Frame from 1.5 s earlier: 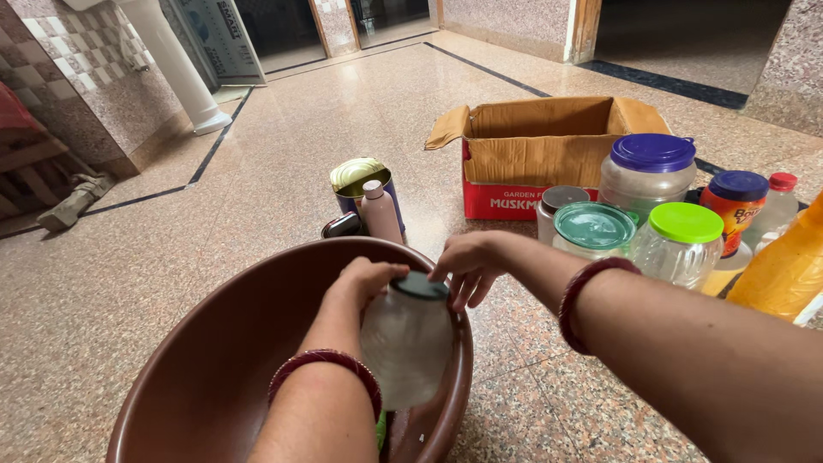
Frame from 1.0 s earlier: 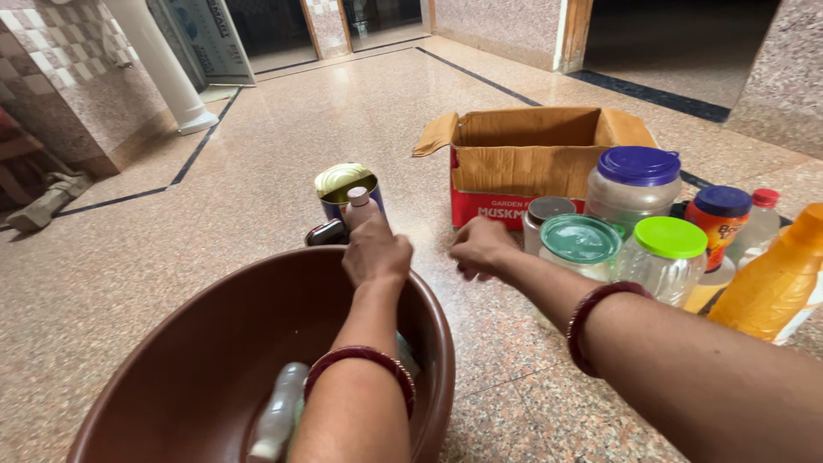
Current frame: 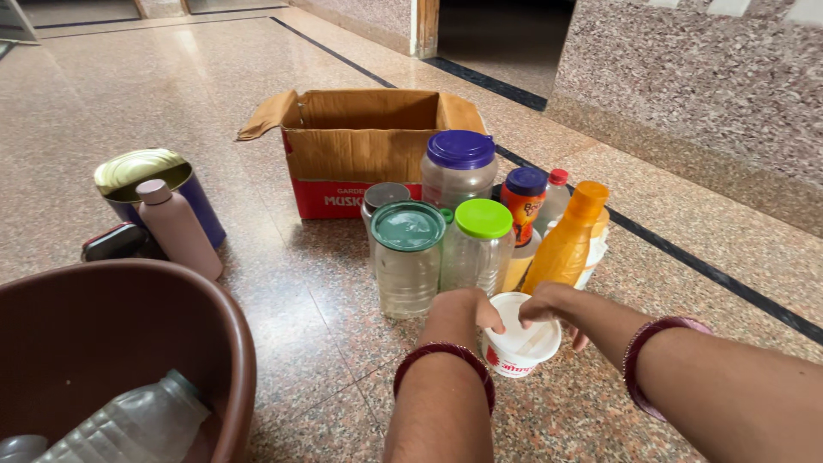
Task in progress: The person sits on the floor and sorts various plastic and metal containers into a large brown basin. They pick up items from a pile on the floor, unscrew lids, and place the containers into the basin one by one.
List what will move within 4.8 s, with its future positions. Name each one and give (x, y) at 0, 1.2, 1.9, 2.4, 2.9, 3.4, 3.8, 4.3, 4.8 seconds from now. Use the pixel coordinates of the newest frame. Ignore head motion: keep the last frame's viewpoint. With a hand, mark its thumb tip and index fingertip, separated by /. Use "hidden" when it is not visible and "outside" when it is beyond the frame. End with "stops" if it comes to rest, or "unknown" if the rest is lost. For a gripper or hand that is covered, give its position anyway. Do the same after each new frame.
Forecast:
white tub with red lettering: (519, 337) (324, 284) (156, 382) outside stops
clear ribbed jar with lime green lid: (477, 251) (477, 251) (477, 251) (477, 251) (459, 274) (460, 280) (462, 306) (457, 323) (385, 319)
left hand: (499, 336)/(481, 316) (319, 216)/(307, 215) (120, 311)/(108, 311) (261, 248)/(258, 242) (420, 238)/(416, 205) (438, 261)/(437, 222) (432, 270)/(436, 228) (427, 265)/(436, 222) (379, 236)/(366, 217)
right hand: (523, 324)/(545, 305) (378, 257)/(388, 282) (235, 304)/(246, 315) (313, 266)/(315, 269) (430, 234)/(456, 203) (446, 281)/(465, 211) (443, 283)/(461, 235) (442, 280)/(461, 243) (390, 223)/(419, 226)

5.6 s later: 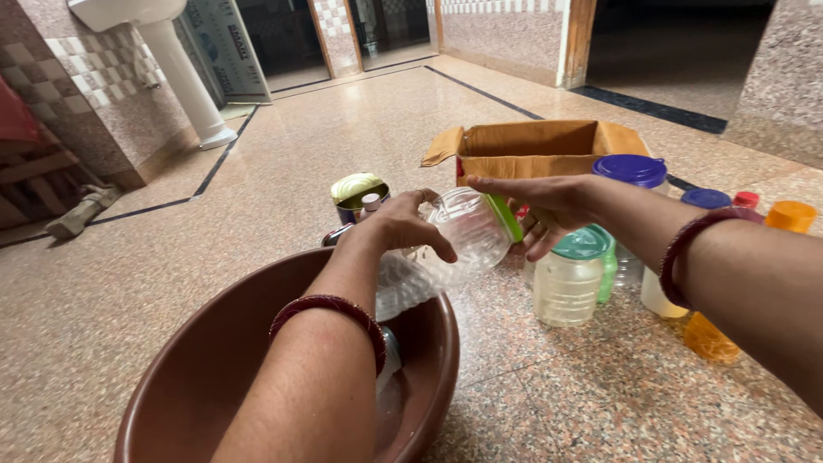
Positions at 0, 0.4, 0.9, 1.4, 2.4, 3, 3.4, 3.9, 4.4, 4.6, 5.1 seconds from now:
clear ribbed jar with lime green lid: (440, 251) (376, 283) (341, 294) (364, 310) stops
round dark green lid: (581, 242) (581, 242) (581, 242) (581, 242) (574, 240) (564, 225) (461, 251) (407, 324) (384, 389) (374, 416) (374, 416)
left hand: (447, 265)/(435, 199) (379, 303)/(376, 230) (347, 323)/(356, 250) (374, 306)/(388, 267) (546, 263)/(552, 238) (544, 247)/(535, 240) (443, 247)/(440, 240) (396, 303)/(383, 289) (450, 278)/(440, 273) (489, 265)/(476, 250) (548, 282)/(557, 247)
right hand: (481, 181)/(504, 229) (415, 244)/(427, 250) (387, 285)/(400, 272) (399, 300)/(404, 281) (590, 246)/(591, 237) (591, 238)/(585, 235) (492, 251)/(490, 246) (436, 304)/(434, 286) (461, 274)/(462, 268) (521, 251)/(514, 247) (586, 289)/(583, 264)

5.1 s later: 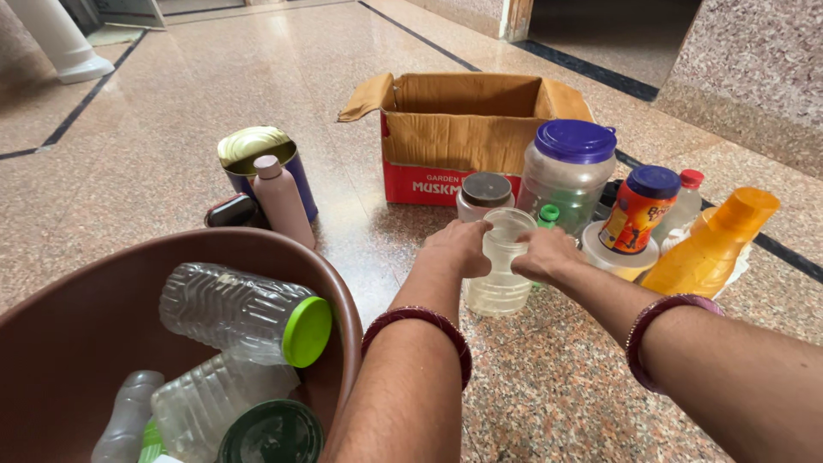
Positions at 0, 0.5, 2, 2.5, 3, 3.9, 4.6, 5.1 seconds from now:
tall clear open-mouthed jar: (500, 266) (462, 277) (182, 355) (103, 394) stops
clear jar with gray-brown lid: (484, 201) (484, 201) (484, 201) (484, 201) (484, 201) (475, 225) (463, 249) (422, 228)
left hand: (478, 264)/(490, 222) (486, 224)/(454, 175) (159, 350)/(150, 267) (264, 253)/(263, 227) (414, 233)/(417, 198) (442, 245)/(434, 194) (450, 282)/(437, 223) (446, 240)/(415, 143)
right hand: (519, 270)/(517, 240) (476, 204)/(496, 231) (181, 317)/(187, 310) (294, 239)/(285, 234) (463, 221)/(457, 180) (485, 239)/(485, 202) (453, 242)/(478, 196) (447, 152)/(472, 179)

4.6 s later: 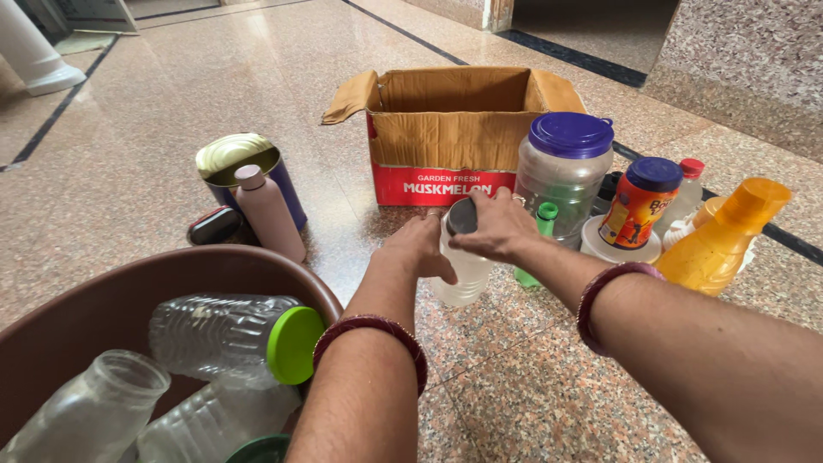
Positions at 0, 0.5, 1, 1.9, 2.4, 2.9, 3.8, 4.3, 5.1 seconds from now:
clear jar with gray-brown lid: (464, 255) (424, 231) (308, 278) outside stops
orange plastic bottle: (714, 247) (714, 247) (714, 247) (714, 247) (714, 247) (714, 247) (656, 332) (538, 306) outside
left hand: (451, 286)/(434, 225) (446, 245)/(408, 144) (335, 291)/(304, 176) (317, 296)/(307, 270) (473, 256)/(462, 238) (576, 250)/(578, 229) (677, 257)/(654, 212) (542, 262)/(510, 211) (300, 322)/(293, 284)
right hand: (452, 245)/(475, 195) (443, 152)/(469, 178) (328, 169)/(361, 210) (319, 271)/(325, 269) (489, 218)/(500, 216) (672, 204)/(686, 156) (647, 192)/(667, 198) (533, 160)/(541, 190) (264, 313)/(291, 325)

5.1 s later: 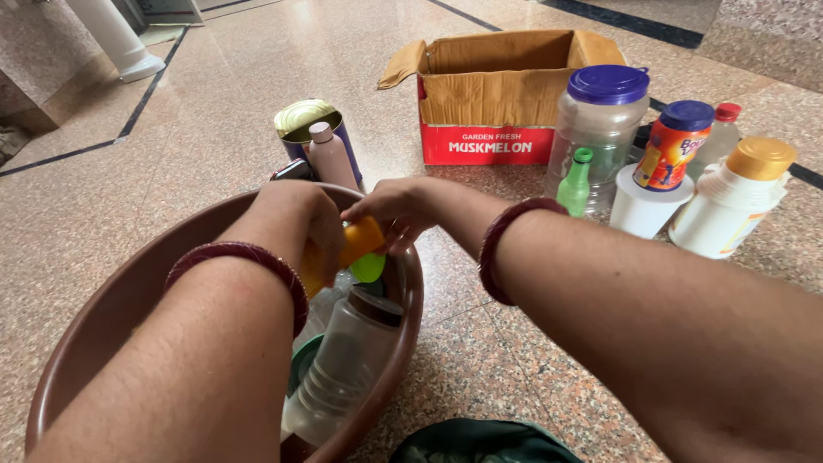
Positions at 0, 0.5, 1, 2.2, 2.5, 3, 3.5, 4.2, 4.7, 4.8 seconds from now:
orange plastic bottle: (321, 261) (296, 315) stops
orange Bournvita jar with blue lid: (673, 147) (673, 147) (673, 147) (670, 162) (662, 150) (550, 148) (414, 187) (326, 392) stops
left hand: (373, 220)/(364, 199) (352, 219)/(347, 203) (444, 174)/(433, 161) (666, 179)/(662, 125) (644, 175)/(646, 121) (578, 158)/(559, 130) (444, 189)/(425, 170) (314, 261)/(305, 259) (373, 238)/(366, 236) (387, 226)/(375, 221)
right hand: (343, 217)/(360, 235) (347, 266)/(338, 256) (448, 185)/(438, 166) (661, 165)/(669, 136) (642, 157)/(665, 114) (555, 87)/(575, 118) (424, 117)/(449, 163) (318, 268)/(323, 274) (383, 229)/(379, 227) (397, 215)/(396, 214)

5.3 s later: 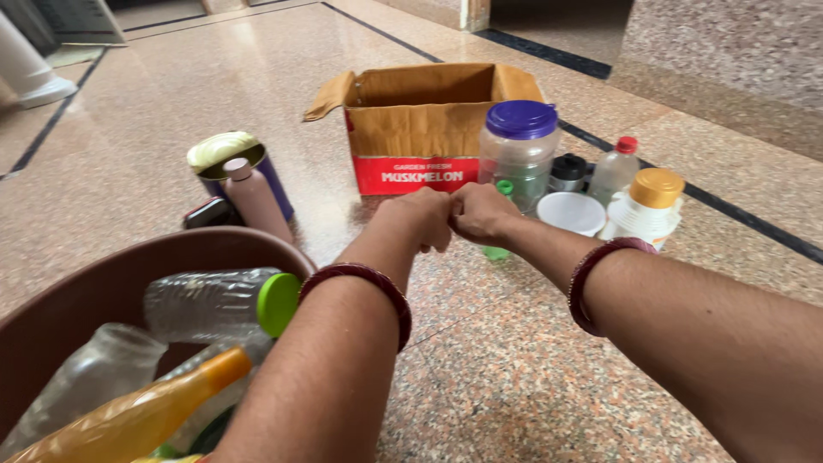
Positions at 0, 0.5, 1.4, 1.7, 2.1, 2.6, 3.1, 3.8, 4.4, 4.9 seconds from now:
white jug with golden cap: (642, 212) (642, 212) (629, 231) (627, 230) (628, 238) (608, 285) (505, 294) (341, 302) (149, 325) outside
left hand: (436, 248)/(443, 232) (558, 203)/(560, 183) (619, 213)/(614, 175) (611, 219)/(610, 179) (613, 232)/(616, 188) (601, 268)/(592, 221) (522, 263)/(503, 223) (408, 217)/(392, 215) (226, 312)/(229, 246) (171, 366)/(148, 294)
right hand: (452, 220)/(453, 221) (577, 182)/(575, 178) (612, 218)/(630, 173) (618, 220)/(641, 177) (620, 225)/(641, 171) (592, 236)/(612, 228) (492, 218)/(529, 224) (364, 180)/(381, 199) (233, 217)/(261, 244) (183, 317)/(192, 283)

